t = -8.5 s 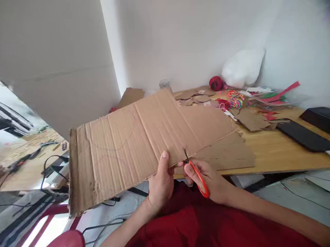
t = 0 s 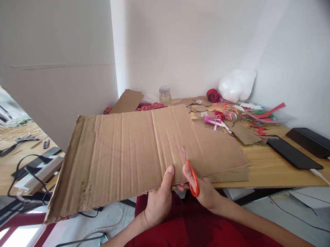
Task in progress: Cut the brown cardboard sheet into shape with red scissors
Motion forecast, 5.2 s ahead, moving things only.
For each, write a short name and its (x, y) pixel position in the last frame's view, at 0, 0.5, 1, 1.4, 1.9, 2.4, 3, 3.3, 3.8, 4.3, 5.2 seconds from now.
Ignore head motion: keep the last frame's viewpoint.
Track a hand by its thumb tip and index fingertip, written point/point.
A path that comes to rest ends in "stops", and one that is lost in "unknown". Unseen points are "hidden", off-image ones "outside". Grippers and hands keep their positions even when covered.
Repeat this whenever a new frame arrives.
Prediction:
large brown cardboard sheet: (126, 154) (129, 159) (101, 138) (135, 130) (151, 118) (157, 116) (163, 121) (160, 116) (163, 121) (159, 121) (168, 128)
red-handled scissors: (190, 174) (188, 169) (183, 198) (224, 167) (193, 176) (201, 182) (201, 184) (201, 186) (207, 191) (206, 189) (222, 200)
left hand: (171, 168)/(181, 180) (173, 168)/(183, 183) (149, 150)/(147, 148) (141, 154)/(139, 140) (157, 150)/(147, 143) (150, 158)/(142, 146) (156, 164)/(147, 151) (145, 161)/(145, 154) (154, 160)/(152, 151) (153, 161)/(151, 152) (160, 162)/(157, 154)
right hand: (180, 167)/(186, 187) (178, 162)/(185, 183) (175, 211)/(186, 204) (208, 165)/(204, 167) (178, 176)/(181, 178) (190, 187)/(201, 190) (190, 184)/(203, 194) (193, 194)/(205, 198) (193, 195)/(212, 197) (195, 196)/(210, 201) (213, 210)/(234, 211)

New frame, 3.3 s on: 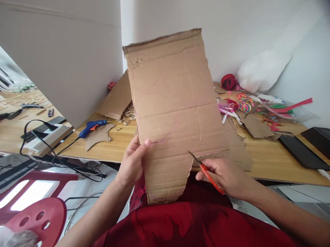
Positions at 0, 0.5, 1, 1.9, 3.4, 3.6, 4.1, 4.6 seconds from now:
large brown cardboard sheet: (173, 93) (175, 100) (171, 99) (180, 109) (178, 110) (183, 107) (180, 106) (186, 105)
red-handled scissors: (205, 170) (211, 175) (209, 174) (226, 185) hidden (214, 170) (209, 170) (212, 167)
left hand: (152, 139)/(151, 132) (161, 140)/(159, 131) (160, 140)/(157, 131) (167, 142)/(163, 134) (165, 140)/(163, 135) (168, 140)/(167, 135) (167, 139)/(165, 136) (172, 140)/(169, 138)
right hand: (196, 176)/(206, 181) (197, 176)/(214, 181) (197, 177)/(211, 184) (215, 192)/(235, 196) unknown

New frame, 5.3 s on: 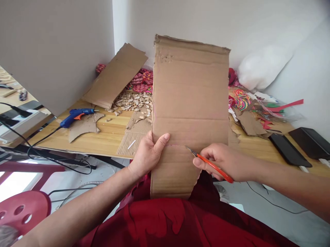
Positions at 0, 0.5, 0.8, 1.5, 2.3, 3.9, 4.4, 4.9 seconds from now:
large brown cardboard sheet: (191, 95) (185, 100) (169, 100) (108, 90) (160, 110) (178, 99) (176, 100) (176, 101)
red-handled scissors: (207, 163) (208, 163) (217, 166) (235, 125) (217, 133) (210, 118) stops
small angular cardboard offcut: hidden hidden (171, 167) (208, 106) (205, 108) stops
left hand: (168, 132)/(166, 132) (167, 131)/(166, 128) (152, 128)/(154, 124) (124, 130)/(124, 132) (141, 138)/(144, 142) (256, 199)/(244, 180) (252, 193)/(239, 172) (253, 195)/(243, 181)
right hand: (190, 164)/(213, 172) (189, 169)/(212, 168) (197, 173)/(208, 172) (219, 117)/(221, 127) (203, 127)/(201, 130) (200, 114)/(198, 114) stops

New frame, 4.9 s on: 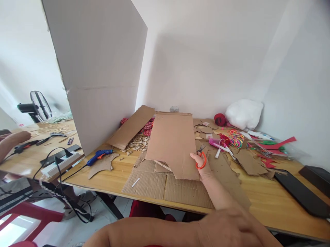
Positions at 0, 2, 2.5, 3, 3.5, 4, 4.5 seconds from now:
large brown cardboard sheet: (173, 143) (172, 140) (174, 140) (184, 135) (176, 136) (177, 123) (178, 129)
red-handled scissors: (201, 157) (199, 158) (199, 158) (207, 157) (197, 161) (193, 162) (193, 161)
left hand: outside/(250, 232) outside outside (192, 184)/(191, 192) (174, 147)/(170, 147) (166, 135)/(165, 134) (166, 140)/(165, 139)
right hand: (191, 153)/(191, 153) (188, 150)/(189, 147) (189, 151)/(190, 148) (198, 149)/(196, 149) (186, 155)/(189, 158) (185, 162)/(191, 165) (186, 159)/(193, 167)

